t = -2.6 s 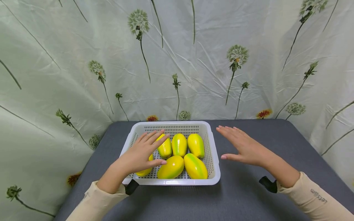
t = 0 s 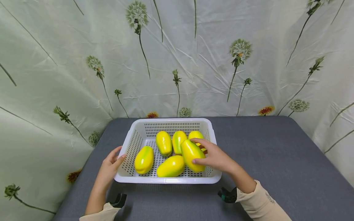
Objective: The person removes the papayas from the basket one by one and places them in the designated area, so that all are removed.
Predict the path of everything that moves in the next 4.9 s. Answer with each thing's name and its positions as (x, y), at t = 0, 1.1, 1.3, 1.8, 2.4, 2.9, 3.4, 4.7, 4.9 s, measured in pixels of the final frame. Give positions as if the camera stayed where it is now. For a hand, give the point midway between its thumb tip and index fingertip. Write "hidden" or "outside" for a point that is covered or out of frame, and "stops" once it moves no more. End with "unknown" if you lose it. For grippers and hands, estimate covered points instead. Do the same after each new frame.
yellow-green papaya: (193, 155) (225, 137) (225, 140) (226, 143) (229, 141) stops
yellow-green papaya: (197, 138) (197, 138) (197, 138) (197, 138) (197, 138) (197, 138) (197, 138) (191, 148) (193, 151)
right hand: (190, 151) (226, 131) (226, 134) (227, 137) (230, 130) (218, 119) (192, 116) (186, 138) (184, 143)

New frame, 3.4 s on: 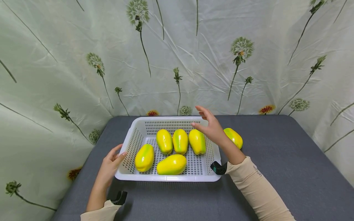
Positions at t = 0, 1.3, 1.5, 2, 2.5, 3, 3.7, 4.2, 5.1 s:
yellow-green papaya: (197, 142) (192, 147) (193, 150) (189, 145) (188, 136) (197, 127) (232, 123) (248, 131) (246, 139)
right hand: (193, 115) (186, 137) (185, 141) (183, 136) (184, 126) (194, 116) (232, 111) (251, 119) (247, 128)

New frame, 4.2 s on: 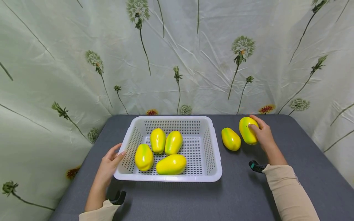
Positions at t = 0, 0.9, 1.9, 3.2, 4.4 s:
yellow-green papaya: (249, 131) (246, 139) stops
right hand: (251, 119) (247, 128) (228, 110) (172, 139) (171, 162)

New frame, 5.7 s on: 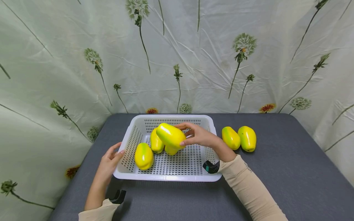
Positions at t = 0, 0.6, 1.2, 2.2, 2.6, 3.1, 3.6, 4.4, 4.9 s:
yellow-green papaya: (171, 136) (190, 121) (216, 115) (265, 129) (268, 138) (265, 142) stops
right hand: (176, 135) (196, 122) (222, 117) (270, 130) (273, 137) (270, 141) (272, 137) (257, 117) (217, 109)

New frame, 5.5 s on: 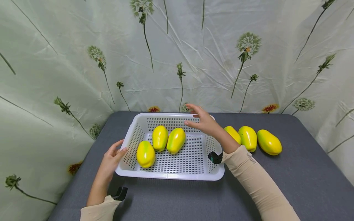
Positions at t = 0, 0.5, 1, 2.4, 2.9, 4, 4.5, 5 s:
yellow-green papaya: (176, 141) (176, 141) (175, 141) (179, 131) (191, 125) (236, 143) (235, 155) (233, 157)
right hand: (183, 114) (170, 126) (172, 137) (178, 128) (192, 122) (238, 142) (236, 154) (236, 152)

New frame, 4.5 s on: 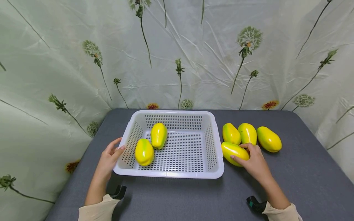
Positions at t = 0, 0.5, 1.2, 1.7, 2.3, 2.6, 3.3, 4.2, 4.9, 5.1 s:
yellow-green papaya: (159, 136) (159, 136) (159, 136) (159, 136) (159, 136) (159, 136) (158, 136) (161, 136) (162, 129) (162, 127)
right hand: (236, 152) (235, 150) (233, 135) (210, 117) (177, 113) (163, 118) (152, 129) (156, 133) (160, 127) (161, 125)

